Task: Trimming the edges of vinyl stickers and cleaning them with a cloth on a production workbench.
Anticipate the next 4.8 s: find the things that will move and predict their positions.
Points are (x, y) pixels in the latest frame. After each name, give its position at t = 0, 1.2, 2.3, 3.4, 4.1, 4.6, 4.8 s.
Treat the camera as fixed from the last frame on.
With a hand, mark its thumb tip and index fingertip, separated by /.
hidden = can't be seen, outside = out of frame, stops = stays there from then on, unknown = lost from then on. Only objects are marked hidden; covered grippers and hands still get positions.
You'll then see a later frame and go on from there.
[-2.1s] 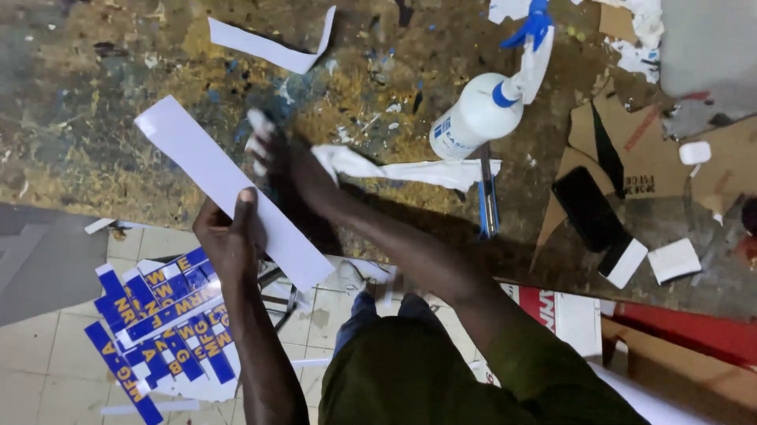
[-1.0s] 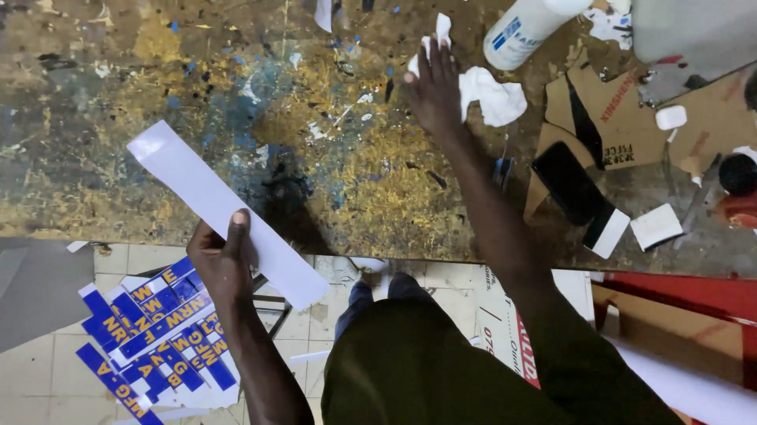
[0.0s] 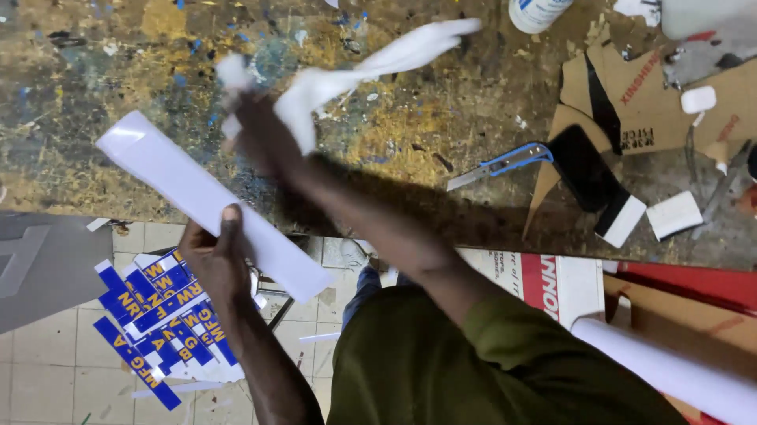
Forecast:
blue MFG - F sticker on white backing: (213, 205) (331, 196) (266, 336) (408, 135) (400, 65) (409, 31) (424, 36)
white cloth: (317, 89) (476, 50) (476, 50) (476, 50) (468, 68) (466, 74) (469, 70)
blue utility knife: (502, 164) (502, 193) (280, 372) (495, 171) (510, 174) (525, 178) (525, 178)
left hand: (232, 211)/(231, 221) (359, 198)/(355, 206) (277, 370)/(271, 323) (444, 185)/(435, 181) (437, 118)/(427, 102) (390, 88)/(413, 69) (407, 102)/(412, 75)
right hand: (251, 132)/(240, 104) (489, 181)/(490, 162) (264, 363)/(267, 314) (486, 163)/(490, 143) (463, 149)/(463, 128) (412, 156)/(411, 102) (410, 141)/(413, 76)

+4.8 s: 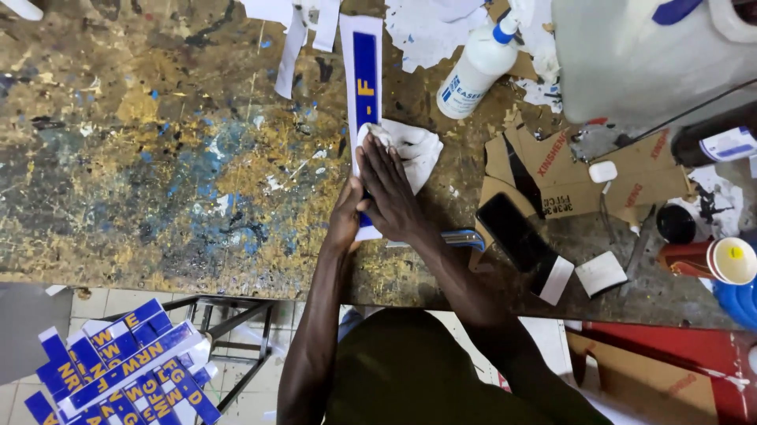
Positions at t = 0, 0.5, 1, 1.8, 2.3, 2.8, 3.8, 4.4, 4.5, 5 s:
blue MFG - F sticker on white backing: (365, 124) (373, 148) (374, 179) (345, 159) (334, 181) (307, 254) (249, 400) (260, 381) (262, 375) (268, 362)
blue utility knife: (445, 240) (445, 240) (445, 240) (432, 238) (453, 225) (388, 275) (266, 373) (286, 342) (285, 339) (245, 372)
left hand: (352, 176)/(359, 153) (375, 214)/(373, 175) (379, 240)/(378, 208) (367, 223)/(358, 191) (371, 238)/(354, 213) (307, 266)/(312, 252) (227, 366)/(240, 356) (237, 346)/(251, 335) (240, 341)/(253, 331) (238, 326)/(257, 319)
right hand: (353, 209)/(354, 156) (372, 201)/(360, 146) (438, 91)/(440, 51) (436, 251)/(429, 223) (423, 233)/(425, 219) (368, 288)/(368, 274) (279, 336)/(272, 327) (296, 308)/(286, 303) (295, 306)/(286, 301) (270, 310)/(278, 320)

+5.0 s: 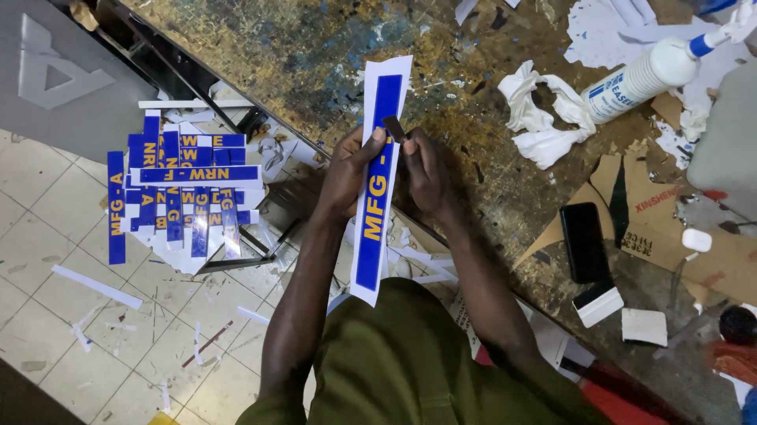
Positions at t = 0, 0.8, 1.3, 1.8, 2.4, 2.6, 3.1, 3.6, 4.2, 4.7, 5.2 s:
blue MFG - F sticker on white backing: (380, 179) (395, 166) (396, 169) (399, 169) (393, 159) (383, 153) (357, 133) (338, 131) (319, 131) (311, 147) (257, 154)
blue utility knife: (405, 139) (416, 128) (418, 127) (420, 127) (411, 149) (402, 165) (395, 212) (395, 230) (418, 202) (364, 185) (351, 194)
left hand: (383, 130)/(392, 140) (397, 115)/(401, 131) (400, 116)/(405, 131) (401, 116)/(408, 130) (388, 110)/(396, 121) (378, 102)/(385, 114) (342, 87)/(354, 90) (315, 90)/(327, 96) (305, 94)/(313, 101) (301, 114)/(310, 123) (234, 123)/(242, 115)
right hand: (411, 135)/(400, 156) (419, 128)/(400, 148) (424, 128)/(407, 151) (427, 131)/(400, 161) (416, 146)/(389, 171) (411, 159)/(380, 172) (399, 202)/(377, 208) (399, 215)/(385, 235) (396, 196)/(394, 181) (345, 185)/(349, 172) (342, 199)/(355, 184)

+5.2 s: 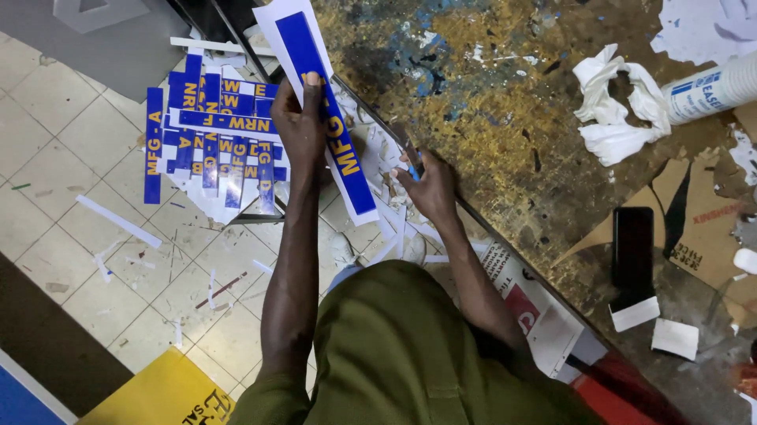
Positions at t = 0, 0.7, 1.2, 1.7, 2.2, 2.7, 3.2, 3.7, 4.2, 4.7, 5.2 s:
blue MFG - F sticker on white backing: (326, 112) (331, 134) (354, 127) (352, 119) (354, 112) (336, 134) (295, 133) (334, 172) (299, 170) (316, 187) (319, 182)
blue utility knife: (410, 168) (381, 181) (407, 177) (407, 169) (404, 165) (392, 181) (439, 154) (378, 157) (355, 186) (388, 135) (390, 135)
left hand: (310, 75)/(316, 67) (305, 113)/(350, 101) (350, 137)/(363, 138) (379, 180)/(374, 169) (320, 154)/(358, 156) (340, 142)/(348, 129) (344, 139)/(336, 132) (335, 175)/(339, 178) (280, 118)/(287, 122) (317, 136)/(328, 140) (341, 139)/(334, 141)
right hand: (395, 170)/(408, 157) (351, 188)/(351, 173) (378, 179)/(379, 164) (378, 169)/(379, 155) (372, 170)/(374, 154) (365, 191)/(359, 177) (414, 141)/(411, 134) (346, 170)/(349, 166) (329, 193)/(333, 180) (368, 142)/(374, 132) (381, 132)/(377, 131)

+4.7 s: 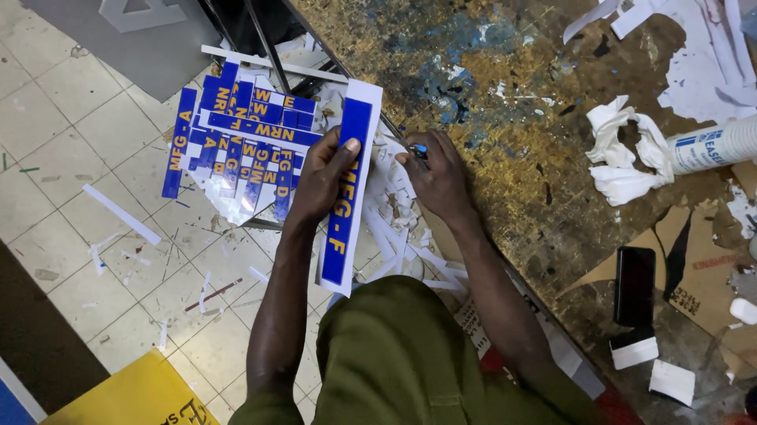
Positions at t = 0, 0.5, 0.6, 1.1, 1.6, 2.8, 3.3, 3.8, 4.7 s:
blue MFG - F sticker on white backing: (349, 189) (354, 184) (355, 184) (356, 189) (356, 198) (376, 181) (382, 182) (418, 180) (453, 152)
blue utility knife: (418, 149) (420, 148) (422, 149) (416, 152) (402, 147) (404, 108) (407, 109) (453, 109) (463, 182)
left hand: (357, 140)/(365, 146) (381, 145)/(372, 146) (384, 147)/(375, 150) (395, 159)/(383, 168) (375, 148)/(386, 160) (380, 95)/(390, 124) (387, 97)/(400, 120) (436, 94)/(445, 120) (462, 68)/(469, 92)
right hand: (398, 153)/(404, 145) (411, 145)/(408, 144) (414, 145)/(410, 144) (415, 144)/(405, 149) (390, 141)/(386, 151) (418, 105)/(406, 119) (421, 109)/(408, 121) (460, 115)/(454, 116) (472, 172)/(462, 175)

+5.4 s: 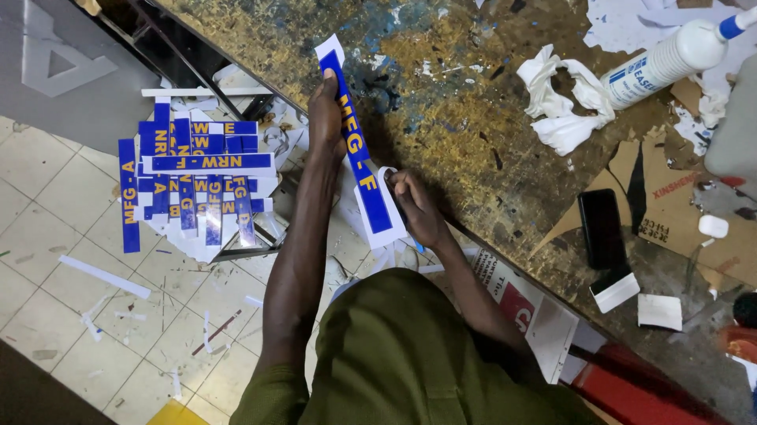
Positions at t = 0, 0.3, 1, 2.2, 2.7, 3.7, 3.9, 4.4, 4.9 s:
blue MFG - F sticker on white backing: (356, 142) (358, 142) (353, 120) (348, 91) (354, 101) (345, 94) (343, 92) (335, 86) (339, 84)
left hand: (330, 73)/(345, 87) (332, 72)/(341, 94) (363, 136)/(368, 149) (352, 117)/(353, 137) (355, 116)/(359, 142) (347, 110)/(358, 135) (346, 105)/(358, 132) (338, 95)/(346, 123) (340, 90)/(348, 120)
right hand: (399, 186)/(390, 192) (394, 186)/(381, 188) (373, 203)/(378, 173) (375, 139)/(374, 150) (378, 137)/(359, 153) (379, 133)/(370, 136) (380, 131)/(372, 136) (372, 144)/(364, 150) (380, 149)/(366, 145)

